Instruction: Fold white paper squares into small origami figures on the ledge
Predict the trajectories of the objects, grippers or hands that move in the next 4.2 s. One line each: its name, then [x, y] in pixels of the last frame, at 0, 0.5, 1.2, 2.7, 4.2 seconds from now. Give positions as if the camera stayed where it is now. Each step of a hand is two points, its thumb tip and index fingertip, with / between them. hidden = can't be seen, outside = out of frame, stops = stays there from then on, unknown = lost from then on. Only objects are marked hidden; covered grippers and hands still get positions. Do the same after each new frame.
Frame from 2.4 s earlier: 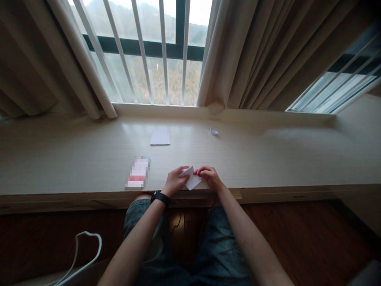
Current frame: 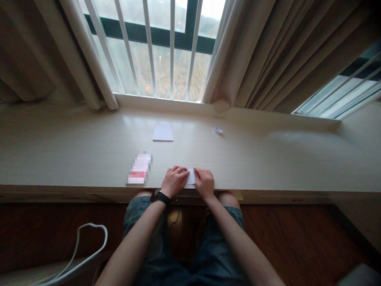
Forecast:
right hand: [196, 173]/[194, 169] [193, 171]/[193, 172] [195, 176]/[190, 170] [194, 181]/[189, 175] [194, 183]/[189, 176]

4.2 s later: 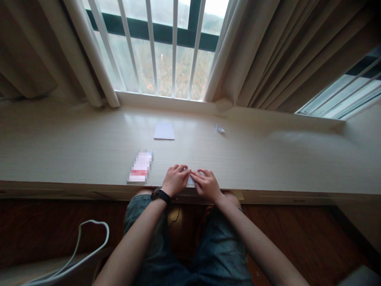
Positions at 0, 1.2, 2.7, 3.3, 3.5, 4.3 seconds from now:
right hand: [195, 182]/[189, 175] [199, 188]/[194, 179] [202, 183]/[202, 183] [196, 174]/[195, 174] [191, 169]/[192, 170] [201, 181]/[202, 181]

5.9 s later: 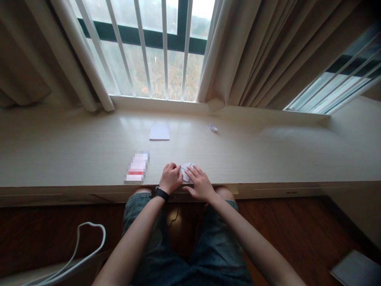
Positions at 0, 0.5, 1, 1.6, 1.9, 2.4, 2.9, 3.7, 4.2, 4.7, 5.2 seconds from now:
white origami paper: [186, 172] [188, 172] [187, 168] [183, 168] [183, 167] [176, 166] [176, 163] [182, 166] [182, 163] [182, 167] [183, 169]
left hand: [181, 172]/[183, 170] [181, 177]/[184, 177] [184, 179]/[188, 173] [180, 184]/[186, 173] [181, 185]/[186, 172] [175, 179]/[180, 170] [174, 177]/[178, 168] [178, 173]/[182, 168] [177, 173]/[181, 168] [182, 181]/[188, 174] [182, 181]/[188, 174]
right hand: [185, 189]/[185, 172] [190, 184]/[189, 176] [189, 180]/[186, 171] [188, 180]/[185, 172] [187, 179]/[184, 172] [182, 173]/[179, 171] [181, 172]/[177, 169] [184, 178]/[180, 173] [185, 173]/[181, 172] [188, 166]/[188, 167] [185, 166]/[185, 167]

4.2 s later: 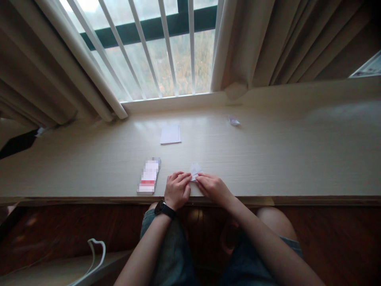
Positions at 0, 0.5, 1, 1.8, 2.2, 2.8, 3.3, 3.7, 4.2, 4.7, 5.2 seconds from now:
left hand: [189, 184]/[194, 177] [195, 194]/[202, 185] [195, 194]/[202, 186] [197, 195]/[203, 184] [197, 195]/[203, 183] [198, 196]/[204, 182] [198, 195]/[203, 182] [198, 195]/[202, 182] [197, 195]/[202, 184] [199, 196]/[202, 187] [200, 196]/[202, 186]
right hand: [198, 184]/[194, 183] [203, 174]/[202, 176] [199, 173]/[199, 175] [200, 174]/[199, 176] [200, 174]/[199, 176] [201, 174]/[199, 176] [200, 173]/[199, 176] [200, 173]/[199, 176] [202, 189]/[197, 181] [203, 190]/[198, 179] [202, 188]/[199, 178]

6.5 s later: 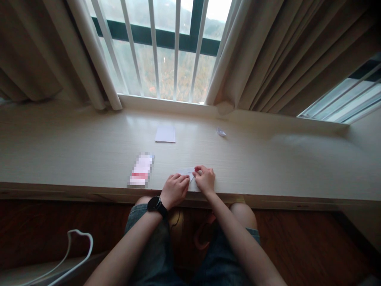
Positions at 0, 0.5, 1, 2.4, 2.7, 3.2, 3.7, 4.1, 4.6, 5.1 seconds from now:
right hand: [195, 170]/[195, 169] [195, 171]/[195, 174] [197, 167]/[197, 170] [195, 171]/[195, 173] [194, 173]/[194, 175] [197, 169]/[196, 171] [193, 176]/[193, 179] [193, 176]/[193, 178] [195, 176]/[194, 168] [197, 184]/[195, 178]

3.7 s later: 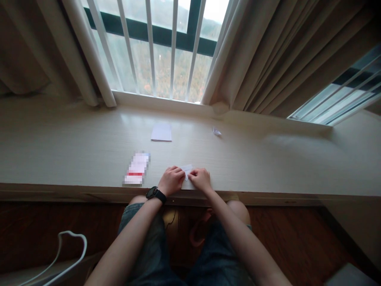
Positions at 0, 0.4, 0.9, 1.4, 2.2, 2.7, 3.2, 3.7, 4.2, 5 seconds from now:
white origami paper: [187, 172] [187, 172] [188, 172] [189, 177] [190, 186] [190, 185] [190, 182] stops
left hand: [184, 177]/[185, 179] [184, 177]/[186, 179] [185, 178]/[188, 178] [185, 182]/[188, 182] [185, 191]/[189, 188] [183, 187]/[186, 185] [181, 185]/[188, 182] [184, 180]/[186, 169] [186, 179]/[186, 175] [186, 181]/[188, 180]
right hand: [189, 175]/[190, 178] [189, 174]/[189, 177] [191, 174]/[190, 167] [193, 182]/[191, 177] [195, 191]/[193, 185] [198, 188]/[194, 184] [194, 181]/[193, 174] [192, 177]/[191, 172] [193, 177]/[191, 172] [193, 181]/[188, 178]

